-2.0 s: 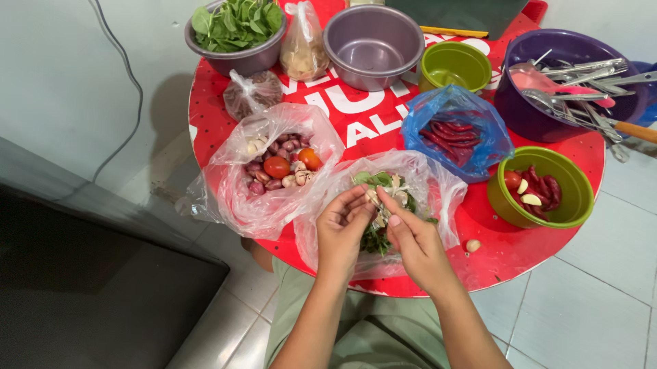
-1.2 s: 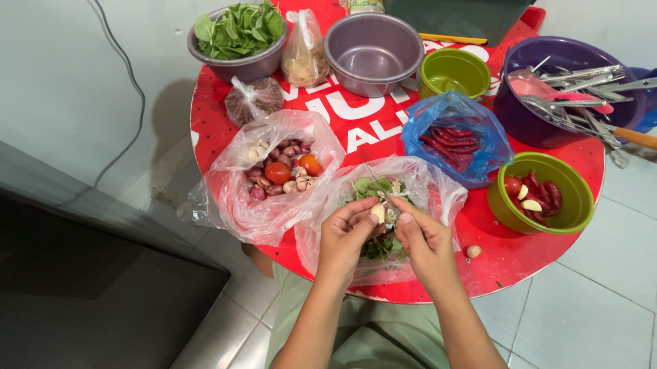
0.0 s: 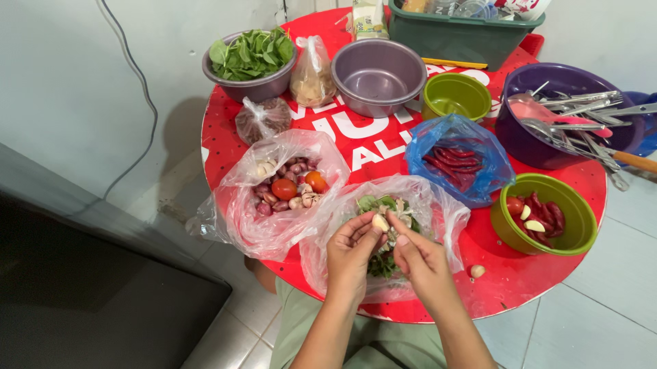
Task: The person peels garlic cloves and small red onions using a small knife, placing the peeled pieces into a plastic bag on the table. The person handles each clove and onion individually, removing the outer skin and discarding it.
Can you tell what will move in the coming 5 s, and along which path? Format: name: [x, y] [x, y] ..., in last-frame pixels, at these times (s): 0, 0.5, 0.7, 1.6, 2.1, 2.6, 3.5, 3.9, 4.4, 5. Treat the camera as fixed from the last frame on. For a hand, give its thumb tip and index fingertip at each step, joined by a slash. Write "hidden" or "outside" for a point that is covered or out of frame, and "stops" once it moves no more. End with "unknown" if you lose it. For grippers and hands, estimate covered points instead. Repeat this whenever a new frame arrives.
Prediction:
small paring knife: [391, 225] [389, 225] [384, 218] [393, 226] [391, 213] [393, 210] [389, 201] [385, 205] [393, 207] [387, 205]
left hand: [376, 228]/[375, 215] [375, 230]/[374, 215] [376, 232]/[377, 218] [376, 230]/[380, 217] [375, 226]/[383, 217] [373, 218]/[383, 214] [384, 219]/[383, 201] stops
right hand: [400, 239]/[390, 213] [397, 239]/[387, 218] [404, 236]/[390, 221] [408, 240]/[396, 218] [413, 236]/[399, 218] [418, 226]/[398, 223] [414, 225]/[400, 207] stops

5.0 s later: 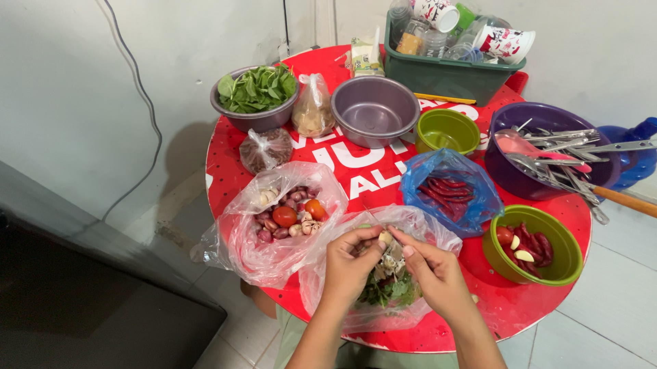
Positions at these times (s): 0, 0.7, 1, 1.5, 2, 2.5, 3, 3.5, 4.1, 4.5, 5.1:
small paring knife: [385, 230] [390, 231] [392, 231] [393, 229] [381, 230] [392, 234] [394, 233] [380, 226] [383, 223] [392, 229] [403, 228]
pale garlic clove: [385, 238] [381, 234] [379, 237] [377, 239] [377, 235] [370, 232] [376, 233] [380, 232] [381, 234] [381, 235] [372, 230]
left hand: [383, 242]/[382, 229] [380, 241]/[377, 226] [375, 241]/[375, 228] [371, 241]/[375, 231] [370, 239]/[373, 227] [370, 236]/[364, 224] [375, 238]/[374, 223] [376, 236]/[376, 226] [377, 238]/[377, 227] [377, 239]/[377, 226] [365, 235]/[366, 224]
right hand: [407, 252]/[395, 231] [401, 250]/[393, 230] [408, 249]/[393, 232] [413, 248]/[396, 234] [400, 257]/[390, 230] [408, 252]/[399, 227] [408, 247]/[397, 224] [401, 253]/[392, 227] [404, 251]/[395, 228] [408, 253]/[401, 226] [415, 251]/[408, 226]

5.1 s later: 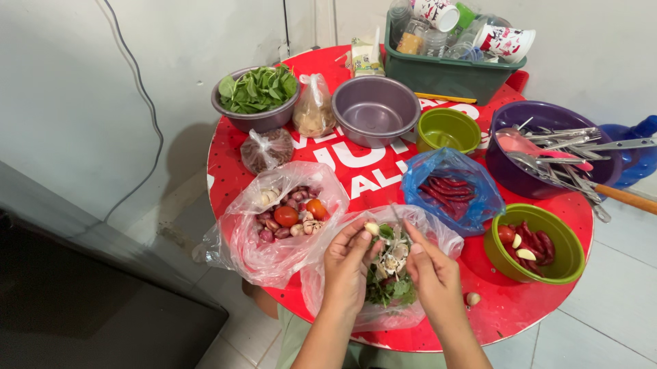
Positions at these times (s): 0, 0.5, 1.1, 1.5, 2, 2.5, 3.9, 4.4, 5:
small paring knife: [402, 227] [387, 228] [381, 229] [389, 232] [385, 227] [397, 230] [386, 227] [380, 227] [396, 229]
pale garlic clove: [372, 229] [379, 230] [383, 235] [385, 234] [387, 233] [386, 231] [383, 232] [381, 236] [381, 230]
left hand: [364, 233]/[366, 222] [379, 237]/[375, 220] [380, 238]/[378, 224] [385, 241]/[381, 226] [384, 241]/[381, 229] [387, 239]/[382, 222] [383, 238]/[381, 220] [381, 242]/[380, 228] [381, 240]/[368, 209]
right hand: [415, 249]/[408, 224] [403, 253]/[395, 226] [398, 253]/[392, 226] [402, 252]/[394, 231] [400, 252]/[393, 227] [411, 245]/[403, 226] [403, 253]/[396, 222] [404, 252]/[399, 229] [414, 250]/[402, 229]

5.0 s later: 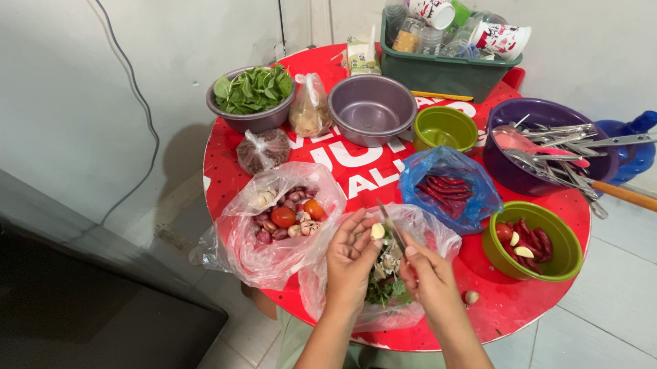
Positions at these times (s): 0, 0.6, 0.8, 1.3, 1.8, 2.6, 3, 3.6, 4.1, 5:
left hand: [378, 242]/[365, 211] [378, 238]/[376, 224] [372, 234]/[370, 221] [372, 235]/[372, 224] [374, 239]/[370, 220] [378, 244]/[366, 220] [379, 242]/[370, 222] [379, 244]/[365, 221] [377, 243]/[355, 212] [375, 237]/[374, 222]

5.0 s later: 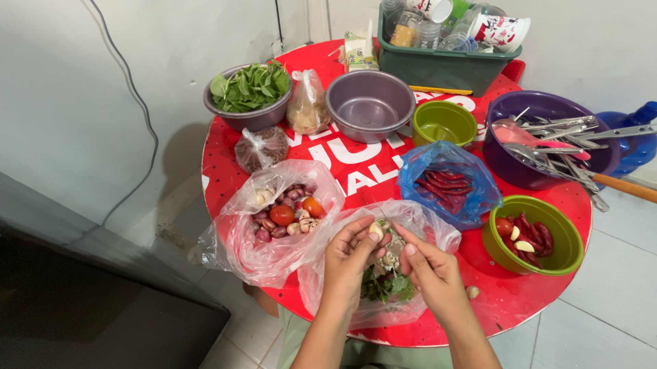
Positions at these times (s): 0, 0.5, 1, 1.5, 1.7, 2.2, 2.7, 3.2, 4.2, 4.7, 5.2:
small paring knife: [395, 232] [379, 231] [387, 234] [382, 231] [382, 230] [380, 230] [393, 233] [394, 236] [378, 237] [394, 238] [396, 238]
left hand: [373, 234]/[373, 219] [376, 240]/[374, 226] [374, 237]/[375, 225] [371, 235]/[375, 225] [373, 237]/[376, 226] [372, 238]/[375, 228] [370, 238]/[376, 223] [377, 242]/[377, 226] [374, 241]/[370, 224] [371, 235]/[371, 231] [370, 235]/[372, 232]
right hand: [410, 249]/[398, 227] [398, 256]/[390, 230] [404, 257]/[393, 230] [401, 257]/[392, 229] [401, 255]/[392, 229] [400, 255]/[391, 231] [403, 259]/[395, 227] [404, 253]/[396, 227] [399, 259]/[390, 230] [407, 254]/[396, 230] [406, 251]/[393, 227]

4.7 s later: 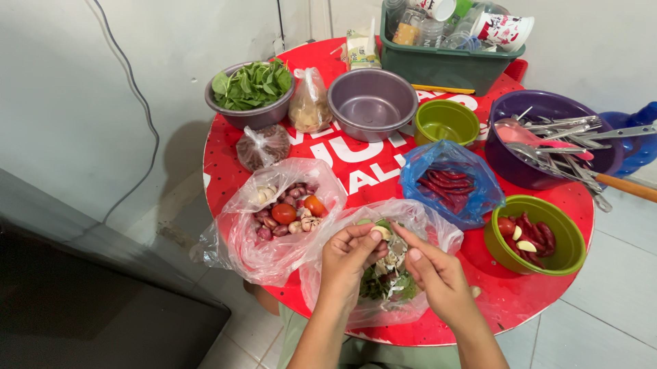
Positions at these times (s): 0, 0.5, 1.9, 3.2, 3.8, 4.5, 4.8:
small paring knife: [397, 236] [399, 236] [400, 232] [387, 231] [422, 223] [586, 243] [545, 227]
pale garlic clove: [381, 234] [382, 233] [379, 232] [363, 234] [413, 243] hidden hidden
unpeeled garlic clove: [475, 291] [475, 291] [475, 291] [475, 291] [475, 291] [486, 264] [492, 250]
left hand: [373, 233]/[374, 229] [373, 233]/[375, 230] [369, 235]/[376, 218] [357, 234]/[360, 227] [408, 249]/[404, 226] [486, 282]/[487, 279] [490, 258]/[491, 245]
right hand: [409, 252]/[399, 228] [409, 249]/[396, 225] [409, 250]/[402, 222] [401, 252]/[396, 222] [415, 245]/[410, 235] [565, 255]/[567, 244] [538, 249]/[520, 236]

